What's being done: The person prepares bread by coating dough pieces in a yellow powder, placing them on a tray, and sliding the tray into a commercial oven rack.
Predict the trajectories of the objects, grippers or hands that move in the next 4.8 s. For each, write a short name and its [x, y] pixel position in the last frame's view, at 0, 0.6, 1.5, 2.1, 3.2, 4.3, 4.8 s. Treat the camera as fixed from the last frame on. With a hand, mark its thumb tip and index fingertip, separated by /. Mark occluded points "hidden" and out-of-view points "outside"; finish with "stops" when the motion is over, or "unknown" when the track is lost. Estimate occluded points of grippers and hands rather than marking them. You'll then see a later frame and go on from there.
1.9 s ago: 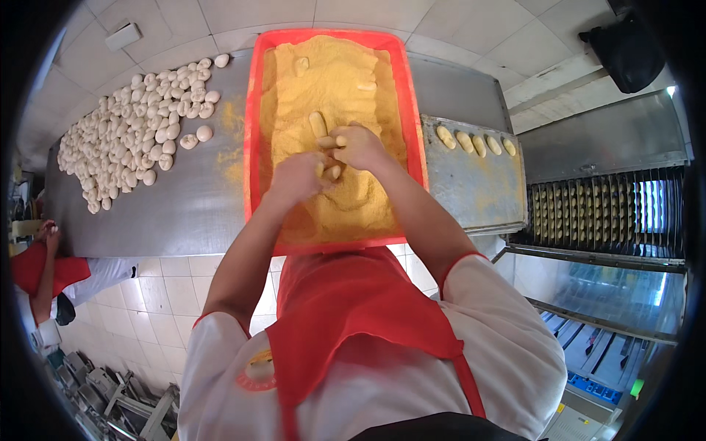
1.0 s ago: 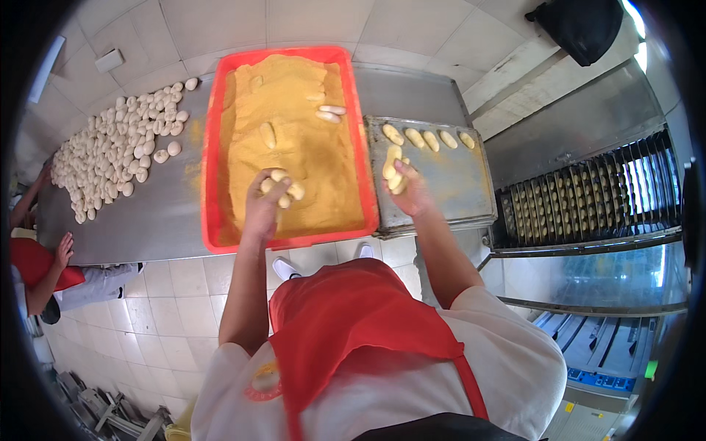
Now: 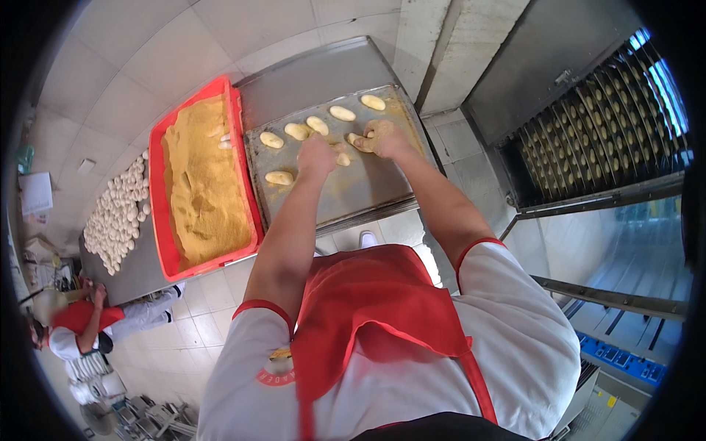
yellow coated dough roll: [340, 158] [312, 161] stops
yellow coated dough roll: [323, 159] [338, 154] stops
yellow coated dough roll: [372, 135] [382, 122] [382, 127] [392, 131] stops
yellow coated dough roll: hidden hidden hidden hidden hidden [188, 205] [179, 225]
yellow coated dough roll: hidden hidden hidden hidden hidden [215, 196] [228, 210]
left hand: [342, 148]/[323, 147] [281, 171]/[268, 174] [231, 174]/[232, 171] [203, 199]/[193, 187] [184, 177]/[189, 163] [195, 210]/[196, 200] [177, 218]/[181, 214]
right hand: [356, 144]/[367, 137] [380, 130]/[382, 118] [356, 135]/[363, 130] [208, 190]/[219, 169] [202, 163]/[209, 144] [220, 201]/[219, 191] [229, 218]/[234, 205]

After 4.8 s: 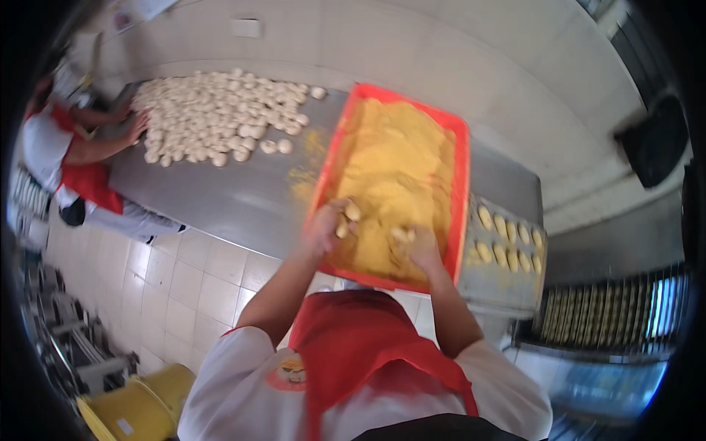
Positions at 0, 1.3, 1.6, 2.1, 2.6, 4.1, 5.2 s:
metal baking tray: [504, 256] [504, 256] [504, 256] [504, 256] [504, 256] [497, 255] [504, 303]
yellow coated dough roll: [351, 212] [478, 271] [477, 273] [475, 277] [380, 260] stops
yellow coated dough roll: [342, 228] [498, 273] [489, 283] [487, 279] [485, 274] [433, 289] [433, 289]
yellow coated dough roll: hidden [499, 286] [498, 283] [498, 283] [498, 284] [471, 314] [471, 314]
yellow coated dough roll: [399, 235] [518, 275] [515, 282] stops
yellow coated dough roll: [409, 235] [504, 267] [509, 268] [504, 268] [512, 269] [559, 348] [559, 348]
left hand: [346, 199]/[354, 201] [503, 279]/[500, 271] [495, 274]/[494, 261] [490, 289]/[492, 276] [498, 295]/[500, 282] [442, 281]/[430, 268] [454, 354]/[451, 331]
right hand: [395, 242]/[405, 233] [517, 284]/[519, 274] [526, 284]/[528, 274] [522, 286]/[526, 281] [527, 287]/[532, 277] [531, 286]/[529, 282] [534, 318]/[529, 315]

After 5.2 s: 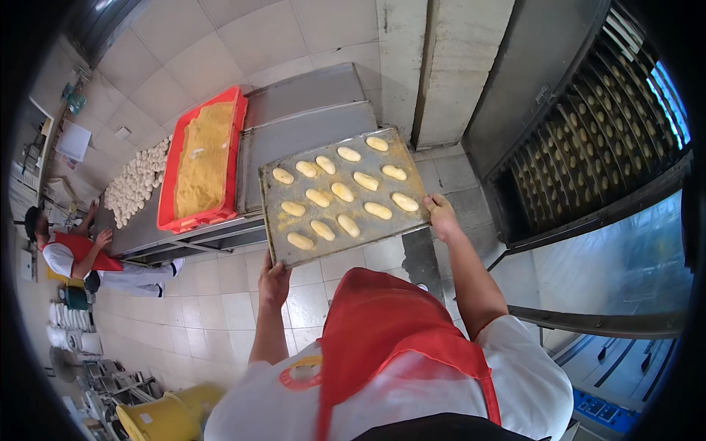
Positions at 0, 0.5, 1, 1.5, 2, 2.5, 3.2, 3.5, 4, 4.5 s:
metal baking tray: [343, 195] [466, 192] [481, 204] [484, 200] [485, 207] [509, 200] hidden hidden hidden hidden
left hand: [281, 264]/[275, 243] [395, 242]/[392, 217] [424, 195]/[429, 182] [448, 176]/[452, 171] [481, 190]/[484, 193] [504, 184]/[504, 189] [379, 226]/[383, 229] [302, 279]/[311, 277] [233, 302]/[242, 298] [158, 211]/[160, 203]
right hand: [424, 197]/[422, 198] [539, 239]/[535, 228] [513, 255]/[508, 254] [494, 250]/[491, 249] [500, 245]/[496, 245] [502, 269]/[499, 280] [496, 292]/[501, 287] [487, 296]/[490, 293] [375, 223]/[375, 227] [300, 209]/[307, 209]

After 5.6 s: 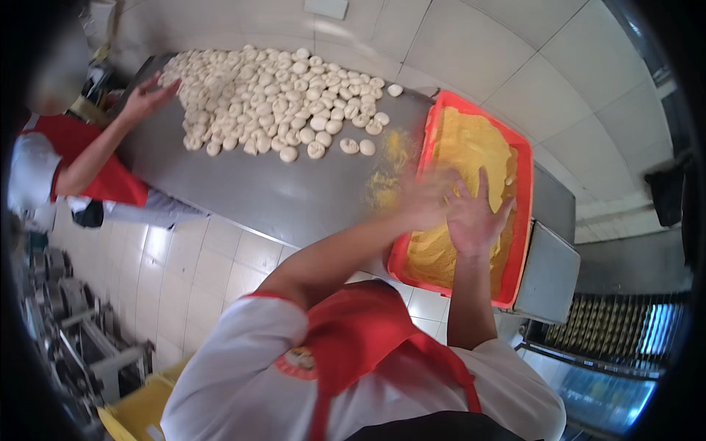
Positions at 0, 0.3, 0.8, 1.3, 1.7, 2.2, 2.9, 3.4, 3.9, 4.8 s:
white dough piece: [316, 150] [308, 137] [217, 186] [224, 197] [231, 206] hidden hidden hidden hidden hidden
white dough piece: [367, 147] [368, 147] [318, 212] [311, 209] [306, 207] hidden hidden hidden hidden hidden
white dough piece: hidden hidden [282, 140] [282, 140] [282, 140] [282, 140] hidden hidden [257, 209] hidden
white dough piece: [349, 146] [349, 146] [349, 146] [349, 146] [349, 146] [349, 146] [326, 223] [313, 215] [300, 207] hidden
left hand: [460, 202]/[457, 178] [328, 156]/[329, 147] [229, 206]/[237, 195] [283, 187]/[287, 159] [235, 220]/[244, 204] [295, 164]/[304, 157] [256, 233]/[264, 209] [301, 197]/[302, 164] [284, 228]/[291, 218] [215, 185]/[223, 184]
right hand: [498, 194]/[467, 171] [376, 148]/[380, 136] [320, 226]/[322, 207] [314, 159]/[345, 143] [306, 219]/[324, 201] [405, 144]/[407, 139] [329, 233]/[343, 218] [334, 165]/[358, 150] [309, 209]/[306, 205] [345, 183]/[349, 176]

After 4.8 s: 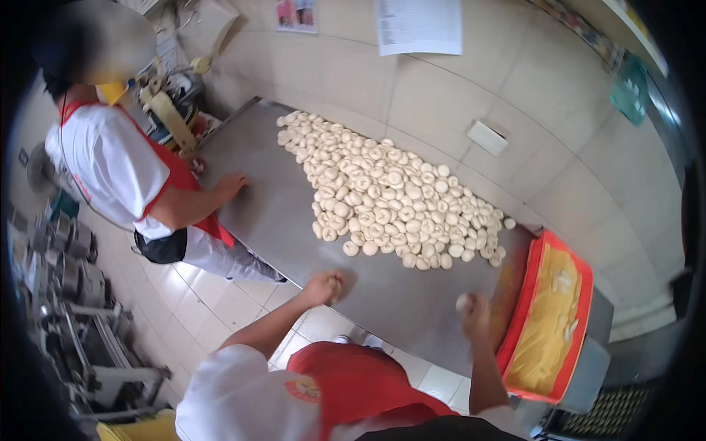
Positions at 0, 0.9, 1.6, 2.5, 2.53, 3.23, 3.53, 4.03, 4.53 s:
white dough piece: [334, 286] hidden hidden hidden hidden hidden [390, 305] hidden hidden
white dough piece: [464, 302] hidden hidden hidden hidden hidden [437, 319] hidden hidden
left hand: [339, 283]/[348, 284] [395, 291]/[399, 282] [371, 300]/[379, 290] [403, 290]/[407, 270] [400, 292]/[405, 272] [393, 311]/[399, 290] [389, 314]/[391, 303] [366, 253]/[372, 236] [332, 238]/[334, 230]
right hand: [465, 306]/[468, 300] [435, 295]/[436, 287] [433, 330]/[436, 321] [437, 287]/[448, 285] [436, 290]/[446, 288] [430, 312]/[442, 308] [435, 323]/[440, 317] [540, 284]/[531, 269] [464, 270]/[469, 265]

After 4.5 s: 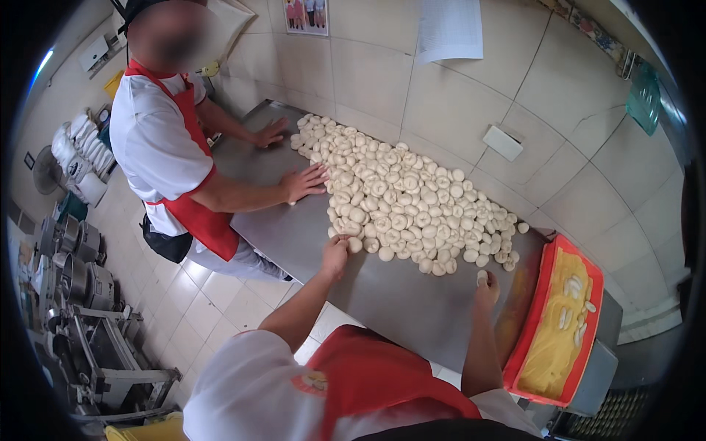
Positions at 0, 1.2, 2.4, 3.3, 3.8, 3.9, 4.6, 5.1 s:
white dough piece: [340, 241] [373, 324] hidden hidden hidden hidden hidden hidden
white dough piece: [482, 277] [440, 340] hidden hidden hidden hidden hidden hidden
white dough piece: hidden hidden [398, 251] [434, 300] [453, 328] hidden hidden hidden
white dough piece: hidden hidden [490, 305] [482, 311] [477, 314] [476, 315] hidden hidden
left hand: [350, 244]/[352, 237] [373, 334]/[384, 315] [398, 245]/[397, 239] [419, 334]/[431, 302] [448, 339]/[456, 320] [447, 308]/[453, 285] [411, 286]/[418, 275] [422, 309]/[437, 281]
right hand: [479, 275]/[483, 270] [431, 353]/[451, 337] [481, 306]/[494, 295] [453, 319]/[475, 305] [463, 330]/[449, 319] [495, 319]/[481, 306] [464, 291]/[469, 286] [456, 304]/[478, 286]

